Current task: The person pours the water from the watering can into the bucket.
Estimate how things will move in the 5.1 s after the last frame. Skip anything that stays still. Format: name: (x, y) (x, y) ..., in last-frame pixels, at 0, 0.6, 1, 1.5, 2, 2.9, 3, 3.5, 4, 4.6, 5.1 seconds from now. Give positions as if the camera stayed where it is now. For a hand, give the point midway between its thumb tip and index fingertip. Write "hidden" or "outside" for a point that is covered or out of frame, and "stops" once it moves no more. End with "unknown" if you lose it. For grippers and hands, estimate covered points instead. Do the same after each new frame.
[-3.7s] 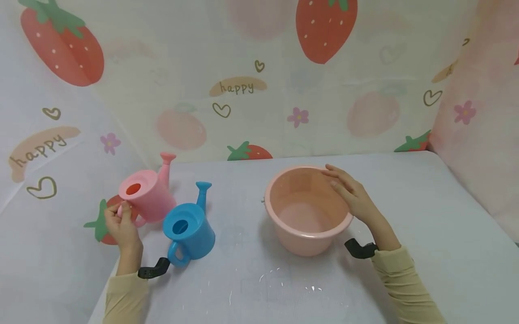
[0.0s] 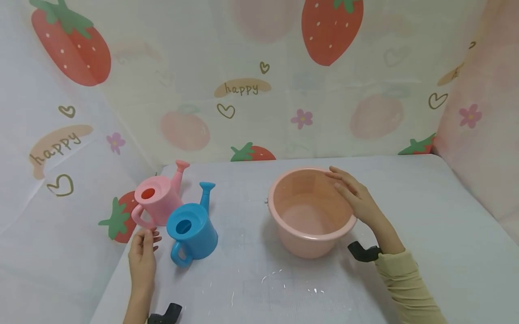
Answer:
left hand: (156, 226) (169, 232) (172, 235) (179, 238) (182, 237) (178, 231) (178, 231) (179, 236) (176, 237) (171, 233) (176, 226)

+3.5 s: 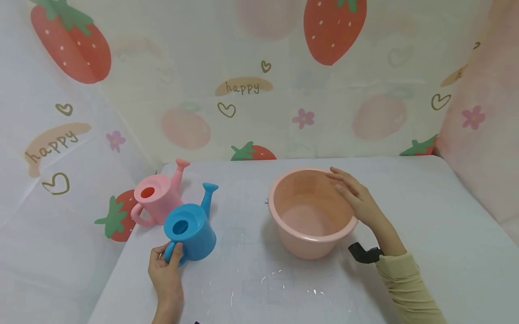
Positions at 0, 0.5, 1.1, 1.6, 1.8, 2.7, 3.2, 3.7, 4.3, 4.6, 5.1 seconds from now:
blue watering can: (191, 232) (190, 233) (189, 229) (196, 226) (200, 225) (222, 226) (229, 226) (231, 220) (231, 216) stops
left hand: (178, 237) (175, 237) (170, 233) (175, 227) (177, 225) (196, 223) (203, 222) (205, 215) (206, 208) (207, 206) (207, 204)

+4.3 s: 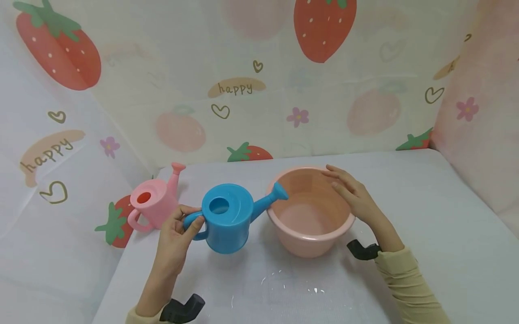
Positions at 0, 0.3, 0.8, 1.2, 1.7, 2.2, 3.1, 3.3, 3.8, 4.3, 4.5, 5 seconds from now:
left hand: (202, 210) (203, 209) (203, 206) (203, 205) (203, 204) (203, 202) (204, 201) stops

